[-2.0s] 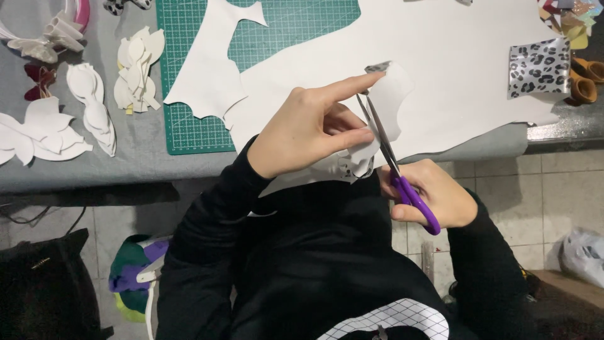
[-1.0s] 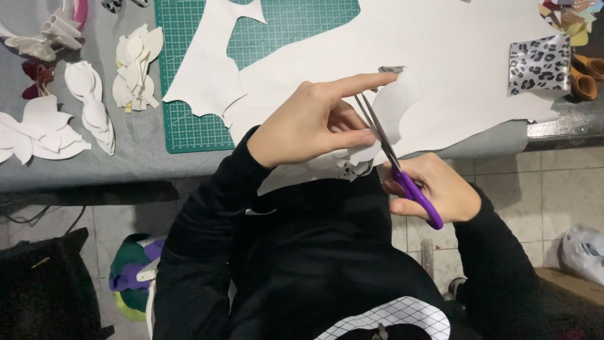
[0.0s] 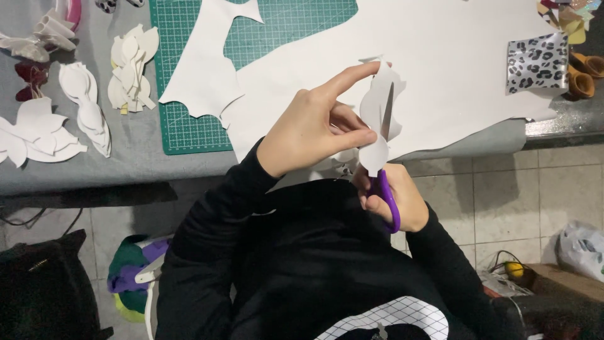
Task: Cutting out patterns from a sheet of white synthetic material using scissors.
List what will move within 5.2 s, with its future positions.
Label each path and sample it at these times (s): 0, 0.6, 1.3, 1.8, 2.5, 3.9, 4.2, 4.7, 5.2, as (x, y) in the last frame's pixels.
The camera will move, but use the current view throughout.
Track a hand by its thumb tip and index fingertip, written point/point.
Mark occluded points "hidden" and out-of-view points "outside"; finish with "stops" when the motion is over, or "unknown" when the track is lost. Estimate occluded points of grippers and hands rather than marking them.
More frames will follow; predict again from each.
purple-handled scissors: (381, 170) (381, 171) (378, 165) (378, 166) (381, 165) (391, 167) stops
left hand: (372, 139)/(377, 64) (373, 137)/(370, 69) (376, 129)/(371, 72) (376, 129)/(367, 70) (381, 133)/(369, 71) (380, 131)/(370, 52) (379, 131)/(369, 51) (377, 134)/(371, 52) (373, 138)/(378, 54)
right hand: (369, 203)/(367, 191) (365, 200)/(373, 195) (370, 200)/(361, 188) (374, 204)/(361, 187) (373, 204)/(362, 188) (381, 200)/(369, 182) (381, 201)/(380, 189) (383, 201)/(378, 186) (385, 205)/(393, 198)

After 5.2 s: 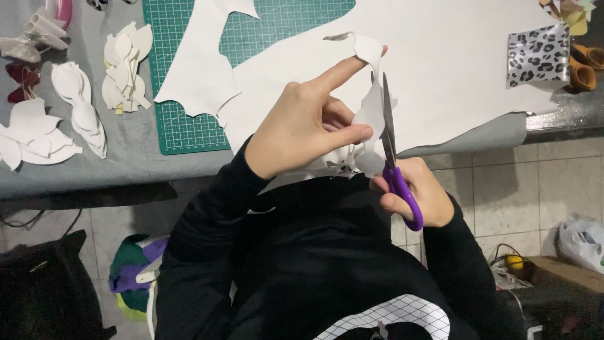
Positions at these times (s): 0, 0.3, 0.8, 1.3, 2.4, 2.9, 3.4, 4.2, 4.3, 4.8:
purple-handled scissors: (393, 165) (389, 166) (390, 165) (395, 170) (399, 168) (391, 163) (380, 157) (379, 153) (380, 153) (390, 153)
small white bow-shaped cutout: (373, 118) (373, 115) (372, 121) (369, 127) (367, 135) (376, 139) (374, 134) (375, 136) (376, 136) (356, 122)
left hand: (371, 133)/(375, 46) (370, 125)/(371, 55) (371, 134)/(382, 56) (371, 137)/(386, 64) (373, 135)/(402, 63) (374, 129)/(400, 66) (378, 127)/(366, 100) (377, 125)/(373, 121) (378, 126)/(375, 123) (365, 116)/(362, 114)
right hand: (384, 202)/(393, 193) (381, 204)/(385, 193) (385, 205)/(388, 189) (387, 210)/(402, 194) (388, 210)/(404, 189) (378, 205)/(393, 192) (363, 193)/(368, 189) (361, 184)/(364, 183) (363, 183)/(365, 180) (384, 191)/(392, 177)

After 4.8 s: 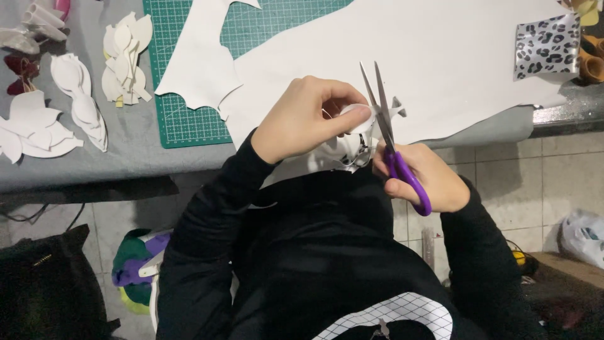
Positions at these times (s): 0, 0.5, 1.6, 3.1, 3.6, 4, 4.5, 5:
purple-handled scissors: (392, 149) (393, 144) (307, 209) (423, 135) (398, 154) (363, 172) (569, 73) (575, 78)
small white bow-shaped cutout: (357, 118) (351, 112) (105, 103) (82, 114) stops
large white sheet with leopard-print reverse: (426, 67) (426, 67) (426, 67) (426, 67) (426, 67) (426, 67) (468, 63) (495, 52)
irregular white scrap with scalloped edges: (201, 54) (201, 54) (201, 54) (201, 54) (201, 54) (212, 59) (239, 70) (259, 71)
left hand: (367, 111)/(363, 110) (361, 109)/(357, 107) (84, 85)/(81, 87) (349, 177)/(351, 172) (197, 189)/(188, 177) (232, 90)/(170, 31) (273, 102)/(214, 58) (288, 119)/(265, 75)
right hand: (385, 188)/(393, 174) (376, 179)/(396, 175) (276, 243)/(277, 221) (387, 155)/(401, 143) (367, 177)/(385, 150) (364, 168)/(366, 160) (511, 88)/(531, 74) (536, 103)/(550, 106)

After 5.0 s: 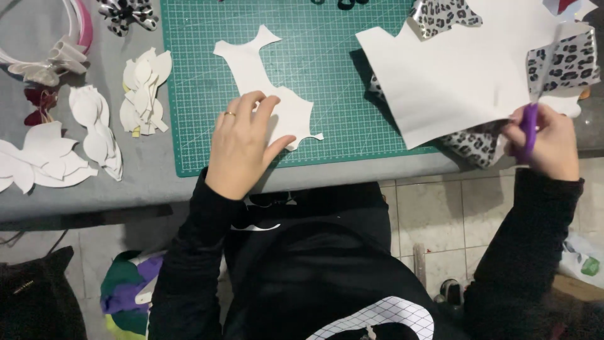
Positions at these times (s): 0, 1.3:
purple-handled scissors: (533, 106) (451, 98)
large white sheet with leopard-print reverse: (467, 80) (428, 92)
left hand: (291, 138)/(272, 97) (288, 154)/(280, 127)
right hand: (504, 126)/(515, 129) (465, 16)/(490, 12)

